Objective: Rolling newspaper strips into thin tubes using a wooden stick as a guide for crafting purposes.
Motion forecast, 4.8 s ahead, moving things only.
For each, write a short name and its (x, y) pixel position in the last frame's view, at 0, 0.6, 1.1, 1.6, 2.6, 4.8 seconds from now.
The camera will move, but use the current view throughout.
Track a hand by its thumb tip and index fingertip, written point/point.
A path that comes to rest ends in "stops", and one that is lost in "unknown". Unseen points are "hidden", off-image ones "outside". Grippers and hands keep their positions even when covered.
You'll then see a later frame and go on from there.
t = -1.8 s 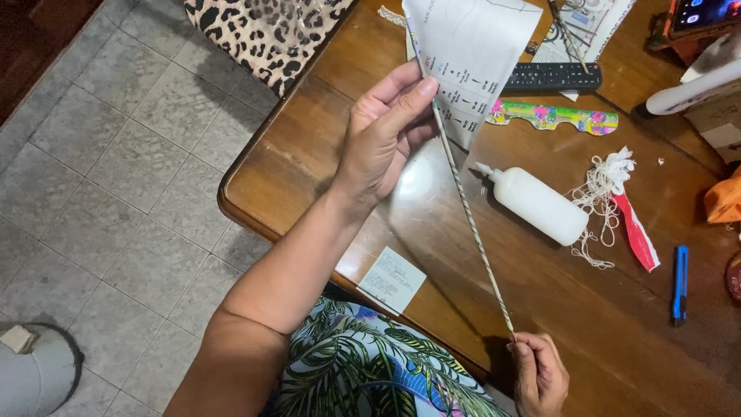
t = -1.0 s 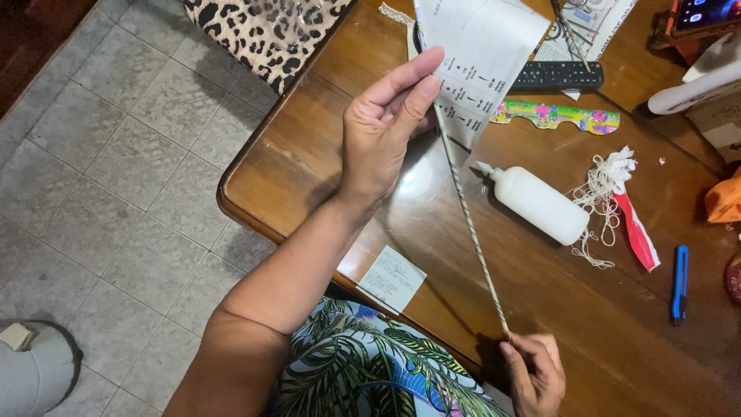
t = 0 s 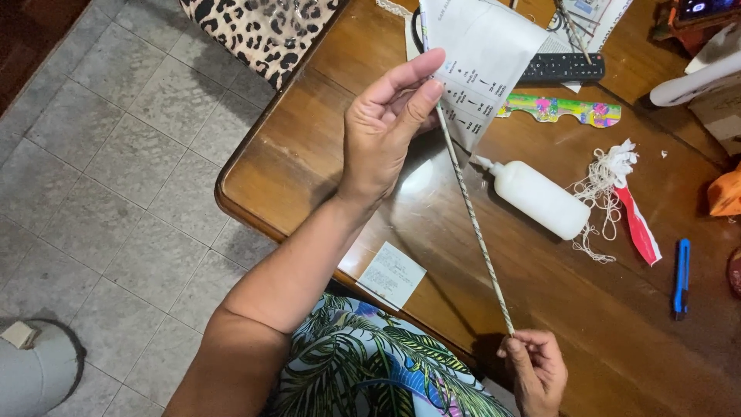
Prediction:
printed newspaper strip: (460, 104) (459, 105) (422, 105) (436, 172) (409, 240) (389, 147)
thin wooden stick: (491, 273) (498, 279) (632, 315) (604, 286) stops
left hand: (437, 92)/(437, 54) (432, 93)/(412, 56) (386, 74)/(369, 38) (429, 182)/(412, 149) (414, 205)/(418, 168) (335, 150)/(314, 127)
right hand: (513, 342)/(513, 337) (521, 340)/(516, 333) (658, 368)/(662, 369) (531, 278)/(543, 264) (412, 267)/(418, 255) (416, 243)/(481, 205)

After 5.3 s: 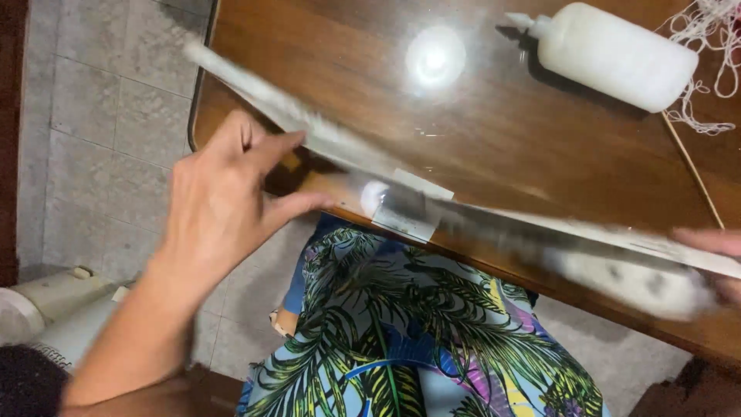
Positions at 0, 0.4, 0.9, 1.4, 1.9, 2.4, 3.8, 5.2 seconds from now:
printed newspaper strip: (446, 208) (517, 209) (508, 189) (532, 152) (528, 159) (524, 167) (521, 152) (521, 161)
left hand: (329, 207)/(294, 129) (333, 208)/(345, 187) (293, 145)/(304, 136) (306, 47)/(300, 55) (307, 76)/(299, 71) (297, 89)/(287, 48) (288, 118)/(276, 123) (345, 129)/(305, 82)

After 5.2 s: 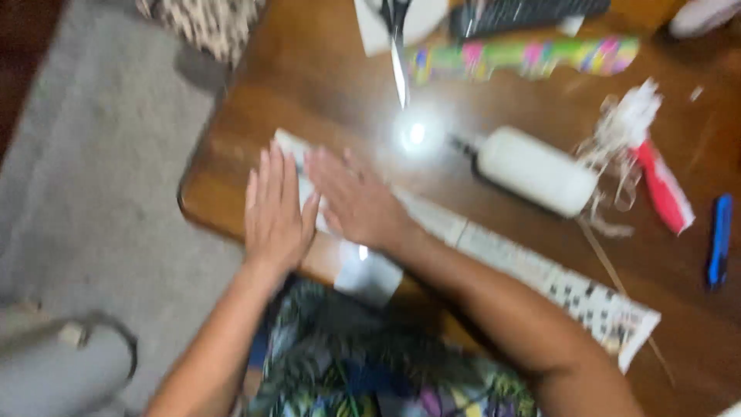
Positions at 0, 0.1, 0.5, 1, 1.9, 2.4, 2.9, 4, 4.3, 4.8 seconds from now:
printed newspaper strip: (461, 237) (460, 232) (452, 233) (462, 235) (425, 233) (415, 224) (384, 212) (382, 198) (392, 228) (385, 212)
thin wooden stick: (616, 281) (616, 281) (616, 281) (616, 281) (616, 281) (616, 281) (616, 281) (637, 310) (679, 336) (526, 296)
left hand: (318, 195)/(290, 155) (330, 191)/(289, 146) (326, 193)/(283, 145) (387, 205)/(374, 157) (322, 177)/(282, 123) (244, 134)/(226, 100) (448, 295)/(479, 269) (374, 197)/(381, 178) (390, 221)/(384, 225) (398, 230)/(395, 238)
right hand: (320, 212)/(305, 170) (324, 213)/(313, 165) (379, 246)/(383, 189) (384, 238)/(395, 186) (531, 312)/(578, 265) (526, 310)/(590, 269) (491, 289)/(547, 245) (662, 344)/(656, 339) (690, 362)/(679, 349) (489, 320)/(526, 291)

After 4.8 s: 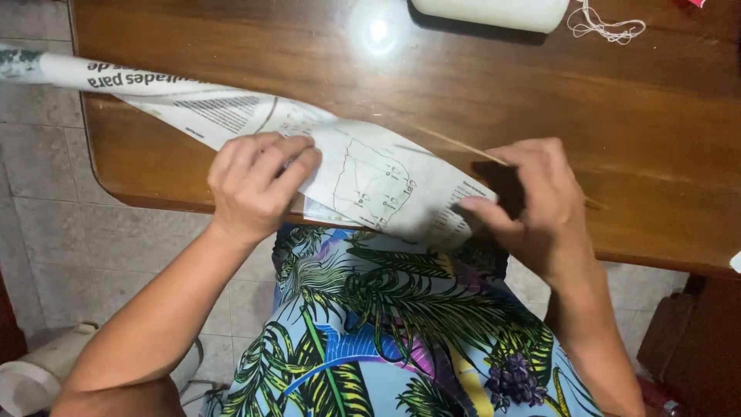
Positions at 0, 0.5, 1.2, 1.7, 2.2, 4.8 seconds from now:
printed newspaper strip: (284, 122) (269, 114) (299, 118) (290, 117) (270, 100) (320, 63)
thin wooden stick: (498, 160) (505, 144) (524, 114) (569, 97) (506, 164) (615, 85)
left hand: (316, 139)/(315, 151) (297, 172)/(275, 84) (341, 166)/(313, 92) (377, 176)/(384, 157) (342, 170)/(349, 136) unknown
right hand: (460, 205)/(495, 154) (452, 200)/(500, 134) (468, 178)/(509, 107) (573, 116)/(561, 103) (453, 204)/(503, 131) (581, 133)/(600, 132)

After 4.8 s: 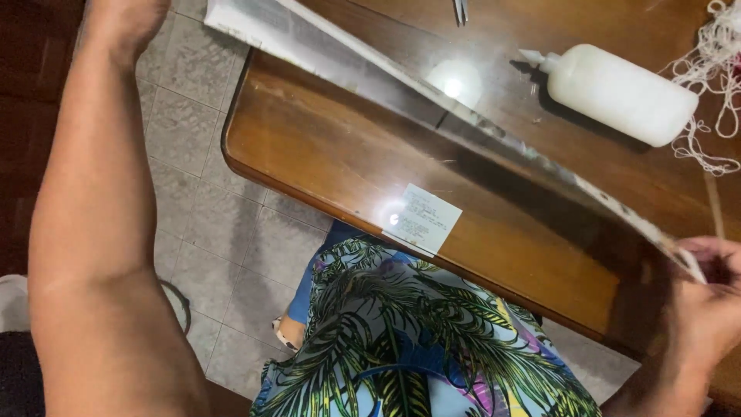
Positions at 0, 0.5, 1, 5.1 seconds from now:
printed newspaper strip: (446, 114) (466, 109) (512, 100) (499, 178)
right hand: (666, 246)/(688, 249) (700, 243)/(690, 282) outside (735, 277)/outside

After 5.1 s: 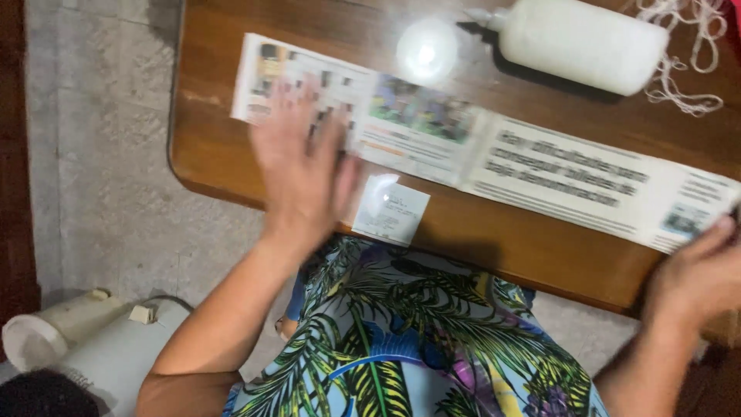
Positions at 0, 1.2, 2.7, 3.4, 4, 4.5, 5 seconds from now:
printed newspaper strip: (475, 151) (478, 142) (500, 144) (552, 167) (531, 199) (478, 197) (440, 173)
thin wooden stick: hidden outside (737, 268) (724, 248) (640, 193) (701, 236) (714, 249)
left hand: (350, 144)/(341, 111) (620, 227)/(627, 227) (621, 217)/(624, 216) (641, 299)/(630, 301) (640, 299)/(636, 292) (588, 265)/(586, 270) (566, 264)/(573, 247)
right hand: (725, 222)/(735, 224) (696, 238)/(688, 237) (722, 261)/(719, 257) (721, 241)/(689, 227) (586, 202)/(595, 196) (708, 238)/(704, 225) (662, 248)/(664, 245)

